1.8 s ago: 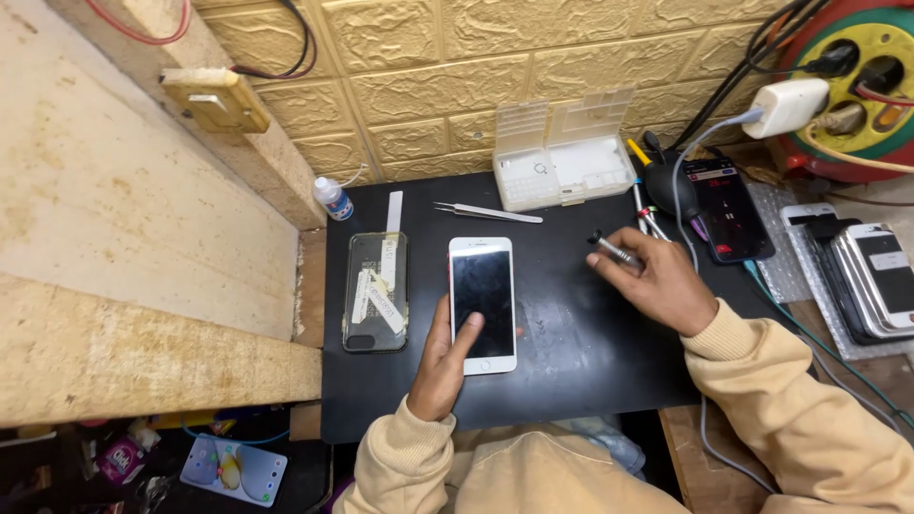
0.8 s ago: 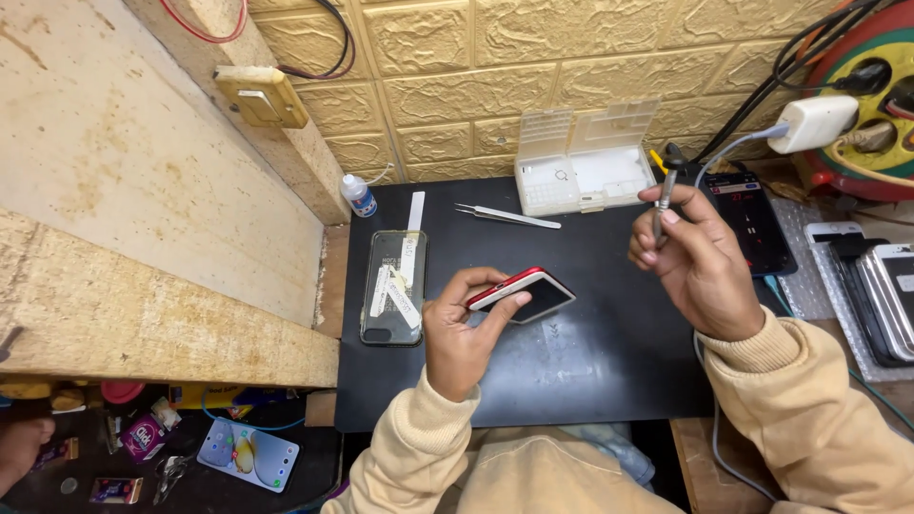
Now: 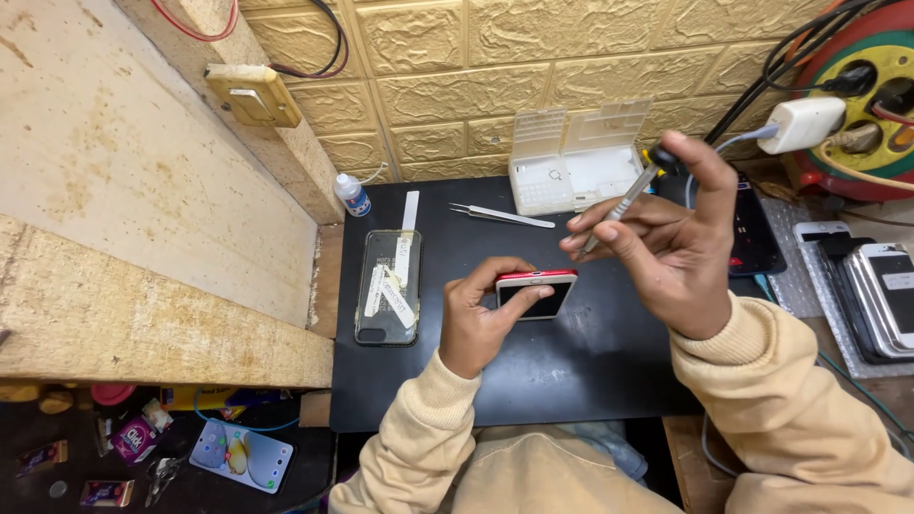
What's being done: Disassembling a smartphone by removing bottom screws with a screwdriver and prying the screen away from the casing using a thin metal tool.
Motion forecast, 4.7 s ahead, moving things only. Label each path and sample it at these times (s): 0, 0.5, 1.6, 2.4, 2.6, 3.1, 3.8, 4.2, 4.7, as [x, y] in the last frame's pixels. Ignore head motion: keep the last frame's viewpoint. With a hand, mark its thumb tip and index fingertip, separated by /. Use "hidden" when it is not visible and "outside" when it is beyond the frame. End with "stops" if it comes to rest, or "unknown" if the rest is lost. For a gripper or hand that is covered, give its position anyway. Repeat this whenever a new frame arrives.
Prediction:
silver screwdriver with black cap: [618, 210] [598, 219] [583, 232] [588, 229] [586, 228] [585, 234] stops
right hand: [604, 225]/[666, 144] [589, 233]/[645, 167] [573, 256]/[614, 186] [579, 251]/[623, 178] [566, 257]/[620, 176] [564, 261]/[616, 183] [573, 260]/[613, 191] [573, 260]/[610, 187] [557, 276]/[606, 198]

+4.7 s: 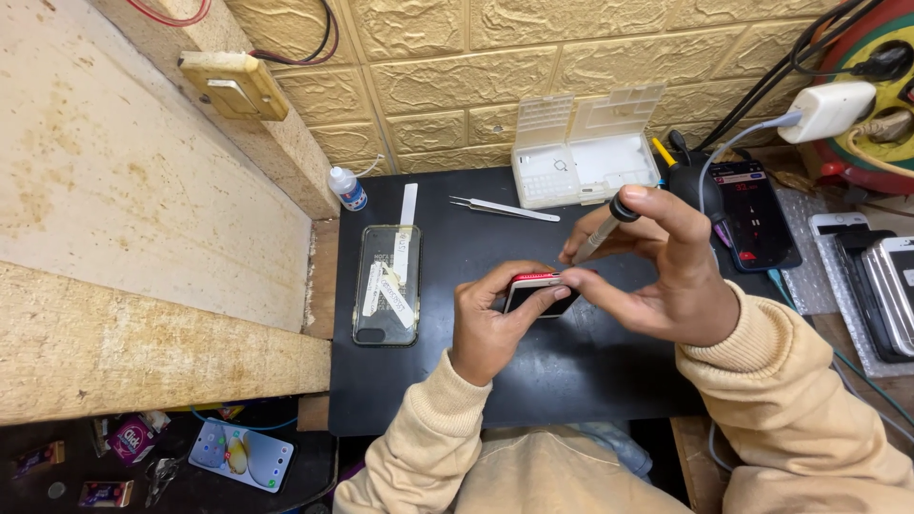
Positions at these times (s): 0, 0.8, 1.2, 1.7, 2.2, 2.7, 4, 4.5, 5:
white and red smartphone: [544, 294] [550, 293] [552, 292] [553, 300] [550, 301] [554, 334] [509, 278] [517, 291] [521, 296]
silver screwdriver with black cap: [596, 238] [604, 229] [631, 209] [619, 147] [593, 160] [567, 233] [612, 148] [609, 152] [613, 157]
left hand: [567, 291]/[552, 278] [568, 291]/[551, 278] [566, 290]/[552, 277] [568, 302]/[554, 287] [566, 304]/[554, 290] [569, 343]/[556, 332] [472, 259]/[457, 256] [501, 293]/[455, 246] [521, 339]/[460, 269]
right hand: [570, 280]/[629, 199] [590, 262]/[639, 182] [604, 240]/[683, 151] [604, 163]/[611, 149] [589, 173]/[589, 167] [554, 233]/[544, 224] [628, 160]/[624, 152] [626, 160]/[625, 153] [615, 167]/[613, 153]

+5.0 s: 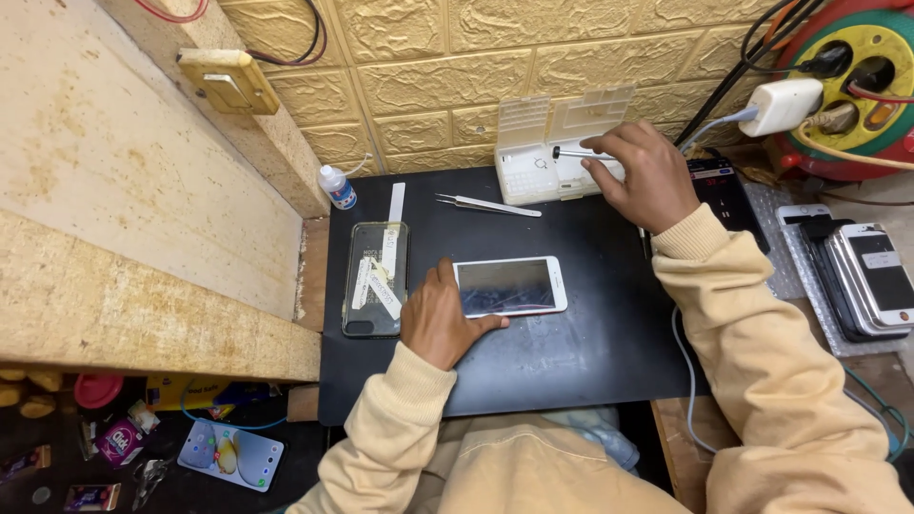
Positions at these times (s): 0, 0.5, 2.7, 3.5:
white and red smartphone: [504, 287] [511, 307] stops
left hand: [504, 328]/[446, 263] [605, 351]/[554, 288] outside [663, 480]/[662, 441]
right hand: [589, 163]/[587, 150] [607, 53]/[601, 53] [682, 9]/[660, 28] [669, 15]/[655, 36]

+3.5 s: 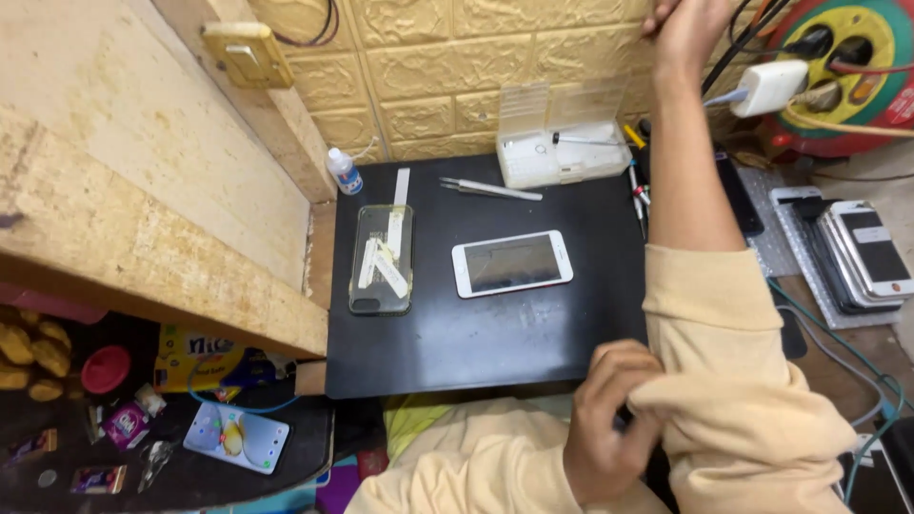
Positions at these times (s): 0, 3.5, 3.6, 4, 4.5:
right hand: outside/[654, 7] outside outside/[493, 445] outside outside

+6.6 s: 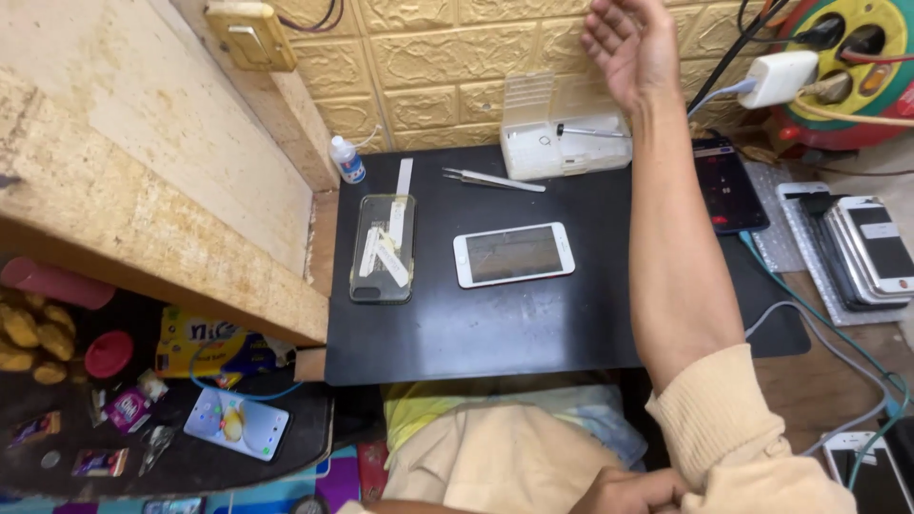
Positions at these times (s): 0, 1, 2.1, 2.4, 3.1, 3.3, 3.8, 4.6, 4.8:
white and red smartphone: [514, 254] [514, 254] [525, 246] [525, 244] [537, 223] [534, 220] [526, 217] [560, 222] [544, 209]
silver screwdriver with black cap: [591, 131] [591, 131] [601, 121] [606, 96] [677, 79] [667, 76] [622, 83] [594, 134] [633, 74]
left hand: [694, 508]/outside [570, 79]/[587, 63] [545, 280]/[546, 206] [544, 272]/[550, 213] [554, 233]/[529, 206] [553, 227]/[526, 202] [545, 223]/[519, 200] [554, 260]/[552, 219] [542, 231]/[540, 202]
right hand: outside/[608, 1] [366, 439]/[356, 415] [611, 129]/[610, 126] [617, 112]/[617, 104] [659, 120]/[666, 100] [646, 134]/[666, 100] [604, 138]/[674, 45] [558, 189]/[560, 177] [638, 96]/[601, 110]

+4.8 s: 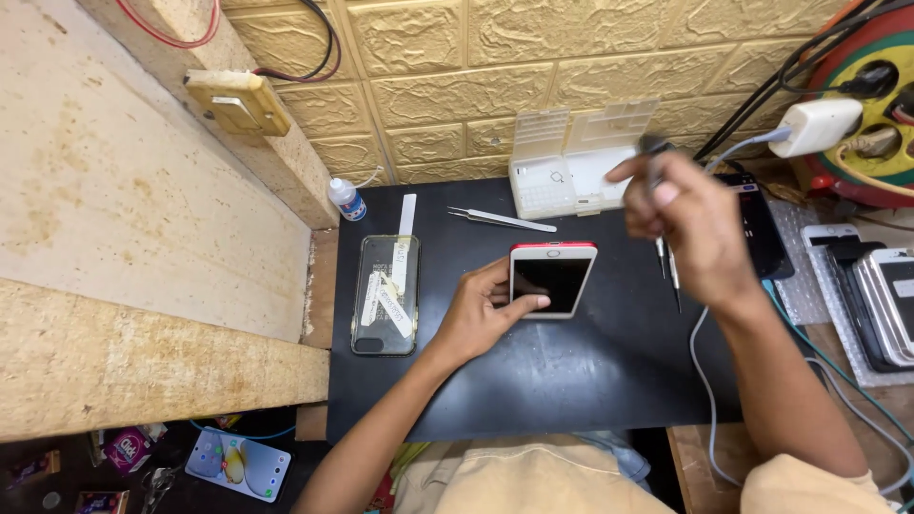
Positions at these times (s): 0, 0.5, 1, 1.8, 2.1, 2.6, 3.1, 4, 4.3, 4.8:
silver screwdriver with black cap: [656, 177] [639, 198] [610, 208] [600, 208] [589, 211] [577, 218] [582, 210] [583, 201] [582, 204] [580, 209]
left hand: [547, 300]/[545, 266] [550, 302]/[547, 286] [548, 302]/[545, 288] [548, 302]/[545, 290] [547, 303]/[547, 283] stops
right hand: [659, 184]/[614, 183] [615, 208]/[710, 119] [589, 220]/[645, 160] [578, 225]/[626, 162] [571, 234]/[608, 162] [556, 249]/[594, 169] [571, 237]/[603, 151] [571, 231]/[605, 141] [575, 231]/[601, 147] [558, 250]/[601, 151]

